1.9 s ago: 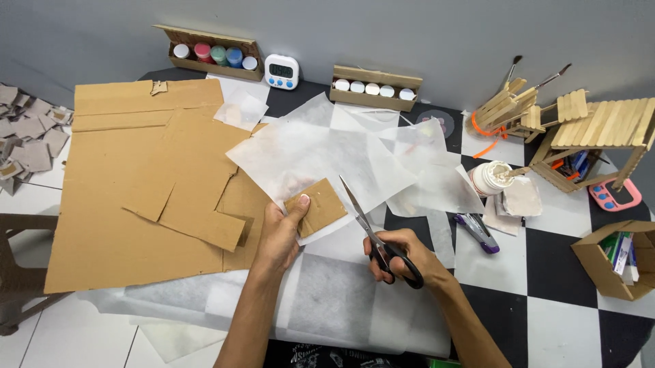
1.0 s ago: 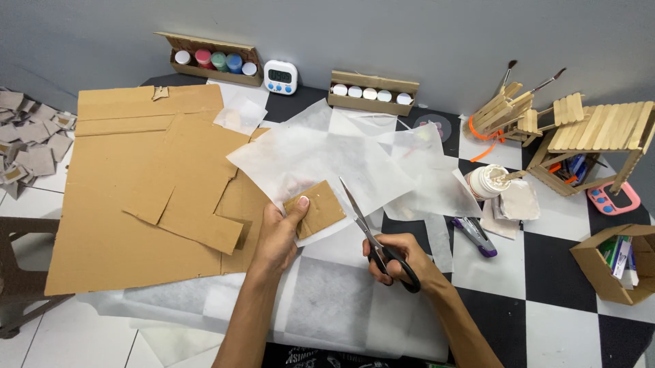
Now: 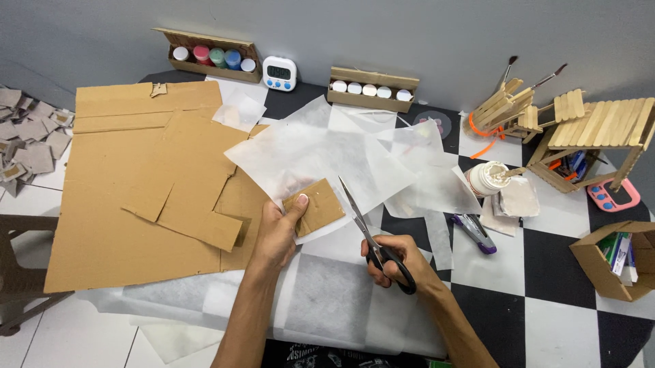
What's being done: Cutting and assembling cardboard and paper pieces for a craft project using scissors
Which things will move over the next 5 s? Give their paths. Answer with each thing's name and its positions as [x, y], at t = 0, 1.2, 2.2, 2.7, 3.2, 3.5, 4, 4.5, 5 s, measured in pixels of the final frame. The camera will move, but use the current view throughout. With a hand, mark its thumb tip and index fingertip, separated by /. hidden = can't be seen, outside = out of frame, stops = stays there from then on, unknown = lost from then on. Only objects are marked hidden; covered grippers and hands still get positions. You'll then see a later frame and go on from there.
black-handled scissors: [370, 240] [385, 237] [388, 230] [386, 229] [384, 226] [383, 225] [383, 221] [385, 219] [384, 215]
small brown cardboard rectangle: [314, 208] [314, 151] [337, 179] [336, 184] [337, 185] [337, 186] [341, 190] [343, 194] [344, 197]
large translucent white paper sheet: [315, 162] [283, 117] [354, 120] [351, 125] [347, 124] [348, 125] [353, 129] [356, 135] [357, 135]
left hand: [310, 191]/[310, 185] [306, 133]/[303, 107] [333, 164]/[332, 146] [331, 170]/[329, 156] [331, 169]/[330, 156] [330, 170]/[322, 170] [335, 177]/[331, 163] [338, 178]/[334, 164] [339, 180]/[337, 170]
right hand: [384, 269]/[362, 257] [423, 281]/[364, 255] [409, 254]/[377, 253] [400, 253]/[378, 249] [390, 252]/[379, 246] [383, 248]/[379, 247] [378, 242]/[374, 243] [379, 238]/[375, 238] [378, 235]/[376, 235]

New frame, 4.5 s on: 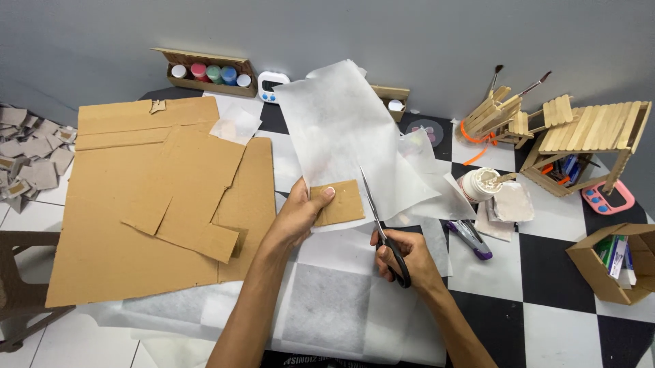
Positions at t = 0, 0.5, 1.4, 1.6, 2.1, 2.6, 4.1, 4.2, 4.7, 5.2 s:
black-handled scissors: [380, 227] [379, 223] [379, 225] [382, 242] [432, 183] [429, 180] [411, 175] [413, 176] [403, 180] [412, 189]
small brown cardboard rectangle: [338, 203] [336, 206] [338, 207] [328, 197] [362, 196] [383, 203] [384, 205] [388, 202] [386, 209] [383, 208]
large translucent white paper sheet: [349, 145] [350, 145] [359, 145] [337, 135] [299, 143] [308, 149] [333, 176] [333, 177] [329, 174] [326, 176]
left hand: [333, 187]/[328, 174] [334, 190]/[331, 180] [338, 196]/[336, 186] [325, 186]/[325, 179] [349, 188]/[342, 176] [369, 202]/[344, 180] [331, 203]/[331, 196] [331, 201]/[330, 193] [327, 197]/[330, 190] [365, 214]/[327, 190]
right hand: [374, 246]/[371, 246] [373, 243]/[371, 243] [373, 238]/[370, 245] [380, 266]/[380, 271] [381, 206]/[405, 190] [384, 203]/[406, 182] [389, 195]/[410, 178] [393, 195]/[413, 180] [387, 200]/[398, 183] [388, 203]/[400, 189]

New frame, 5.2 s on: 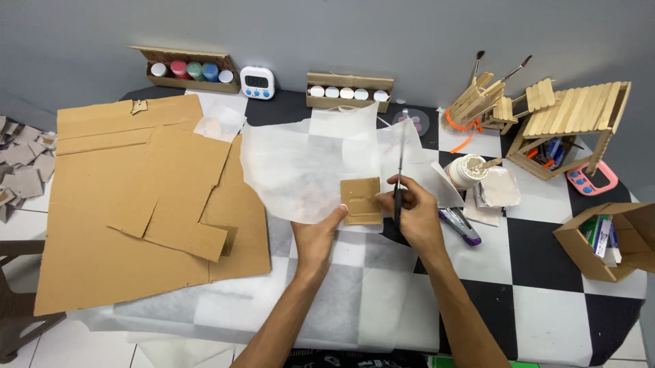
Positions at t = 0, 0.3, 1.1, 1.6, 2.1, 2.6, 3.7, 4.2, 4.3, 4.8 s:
black-handled scissors: [398, 181] [400, 176] [381, 181] [385, 174] [390, 170] [366, 145] [390, 153] [386, 163] [380, 167] [368, 156]
small brown cardboard rectangle: [361, 201] [361, 200] [361, 211] [361, 204] [361, 204] [361, 204] [353, 176] stops
large translucent white paper sheet: [310, 172] [310, 172] [308, 182] [316, 183] [316, 180] [301, 167] [303, 158] stops
left hand: [352, 208]/[314, 187] [355, 203]/[322, 185] [355, 223]/[349, 240] [307, 128]/[307, 105] [308, 133]/[304, 129] [274, 119]/[264, 83] [351, 187]/[351, 167] [346, 187]/[357, 168] [346, 187]/[357, 167] [338, 178]/[343, 149]
right hand: [374, 196]/[386, 182] [375, 198]/[390, 178] [378, 204]/[383, 184] [378, 201]/[389, 182] [389, 197]/[393, 177] [366, 170]/[369, 150] [375, 176]/[384, 160] [368, 184]/[374, 165] [364, 187]/[370, 167] [360, 185]/[364, 167]

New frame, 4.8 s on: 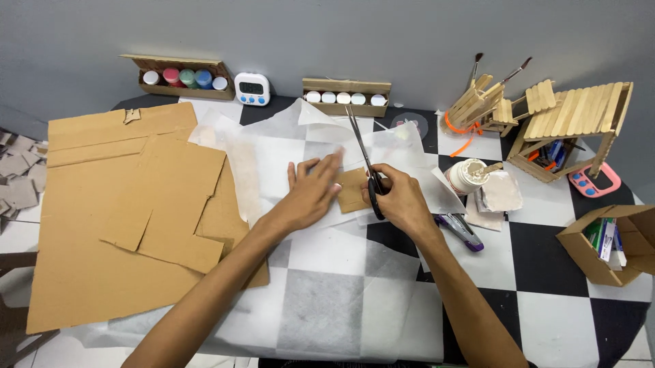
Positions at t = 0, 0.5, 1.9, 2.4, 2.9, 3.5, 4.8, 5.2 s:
black-handled scissors: [367, 164] [370, 167] [364, 267] [357, 264] [357, 260] [355, 258] [354, 249] [353, 248]
left hand: [337, 187]/[342, 157] [346, 206]/[343, 177] [346, 191]/[341, 186] [341, 186]/[339, 183] stops
right hand: [360, 193]/[364, 175] [356, 193]/[365, 174] [354, 284]/[367, 291] [342, 273]/[356, 288] [342, 270]/[355, 284] [341, 266]/[354, 282] [343, 248]/[352, 274] [342, 247]/[348, 272]

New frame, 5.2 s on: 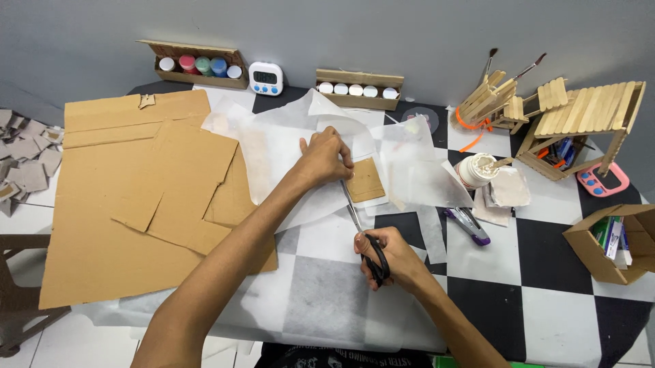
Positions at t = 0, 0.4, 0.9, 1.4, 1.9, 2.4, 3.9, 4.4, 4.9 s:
black-handled scissors: [361, 233] [359, 231] [356, 226] [354, 219] [353, 213] [354, 212] [386, 153] [387, 145] [370, 149]
left hand: [348, 175]/[351, 169] [348, 174]/[350, 167] [348, 174]/[350, 166] [346, 175]/[350, 168] [347, 172]/[352, 166] [345, 172]/[353, 164] [345, 170]/[348, 156] [332, 157]/[335, 154] [322, 189]/[330, 180]
right hand: [351, 231]/[356, 257] [349, 229]/[352, 254] [345, 224]/[349, 249] [342, 217]/[349, 242] [340, 210]/[347, 235] [338, 212]/[349, 236] [357, 177]/[375, 157] [366, 166]/[384, 149] [367, 177]/[376, 158]

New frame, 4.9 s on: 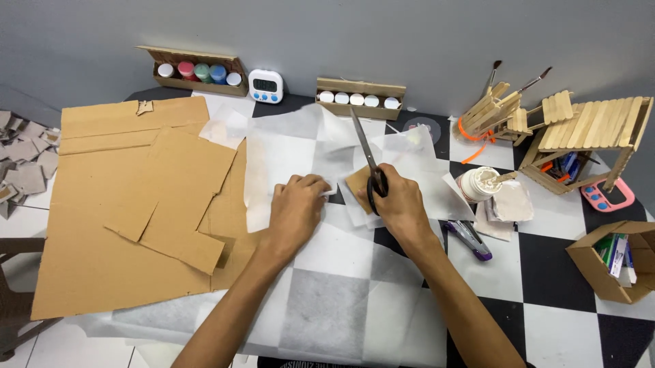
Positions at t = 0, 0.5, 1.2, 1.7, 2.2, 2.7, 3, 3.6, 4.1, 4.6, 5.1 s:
black-handled scissors: [370, 162] [359, 217] [351, 202] [355, 203] [387, 209] [398, 214] [391, 210] [386, 208] [379, 135] [330, 153] [330, 153]
left hand: [321, 202]/[329, 193] [317, 183]/[318, 178] [327, 190]/[335, 185] [329, 193]/[338, 188] [307, 194]/[318, 187] [309, 188]/[310, 170] [334, 210]/[336, 211] [328, 196]/[318, 185] [331, 204]/[328, 193] [330, 210]/[322, 205] [323, 214]/[317, 209]
right hand: [367, 191]/[376, 171] [359, 243]/[354, 228] [345, 200]/[343, 220] [344, 205]/[345, 225] [381, 223]/[384, 233] [400, 242]/[395, 223] [390, 234]/[386, 222] [380, 231]/[379, 223] [355, 169]/[368, 137] [343, 178]/[341, 149] [344, 177]/[342, 150]

